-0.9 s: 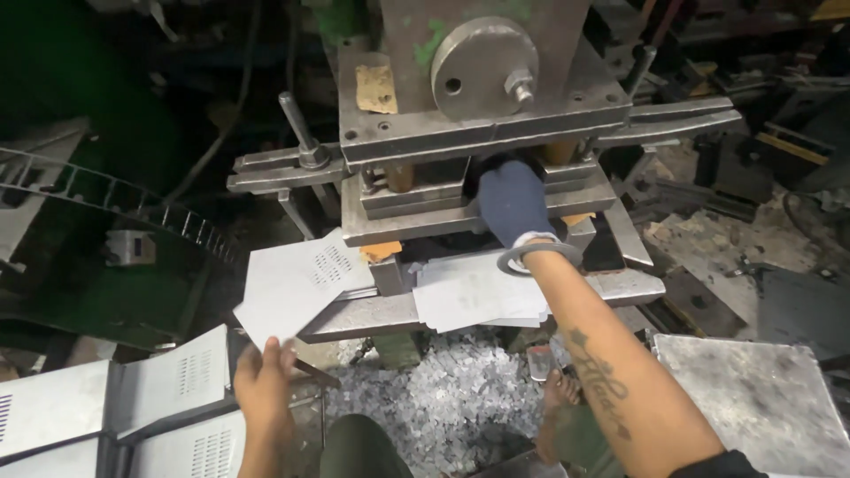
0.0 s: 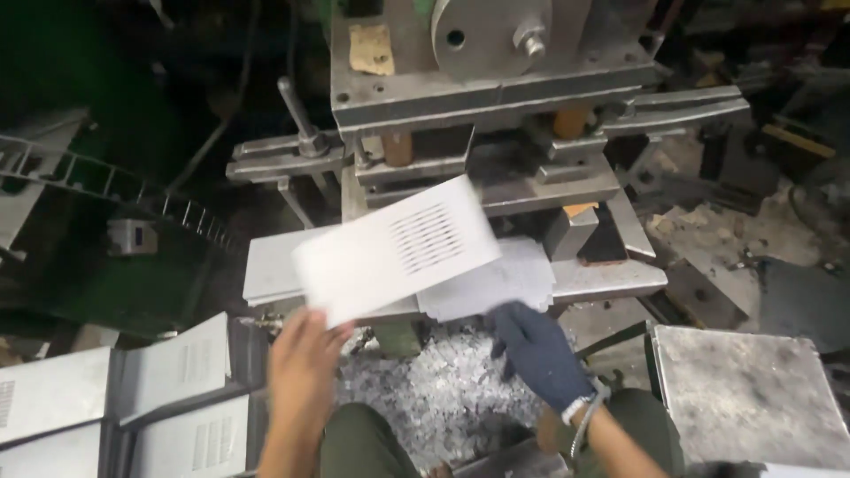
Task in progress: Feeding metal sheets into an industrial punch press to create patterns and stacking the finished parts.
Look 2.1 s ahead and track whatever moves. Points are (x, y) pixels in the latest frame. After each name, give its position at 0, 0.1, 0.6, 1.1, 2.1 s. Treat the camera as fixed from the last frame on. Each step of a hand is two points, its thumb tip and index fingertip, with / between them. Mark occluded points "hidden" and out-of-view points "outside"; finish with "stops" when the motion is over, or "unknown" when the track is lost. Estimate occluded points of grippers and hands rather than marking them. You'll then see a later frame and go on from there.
slotted metal sheet: (396, 250) (457, 221) hidden hidden (498, 259)
slotted metal sheet: (279, 264) (279, 264) (279, 264) (279, 264) (320, 261)
left hand: (313, 315)/(327, 306) (368, 267)/(383, 264) (347, 277)/(363, 270) (271, 283)/(243, 288) (249, 295)/(256, 304)
right hand: (498, 317)/(488, 327) (494, 290)/(485, 292) (492, 166)/(499, 176) (490, 169)/(496, 177) (536, 294)/(516, 295)

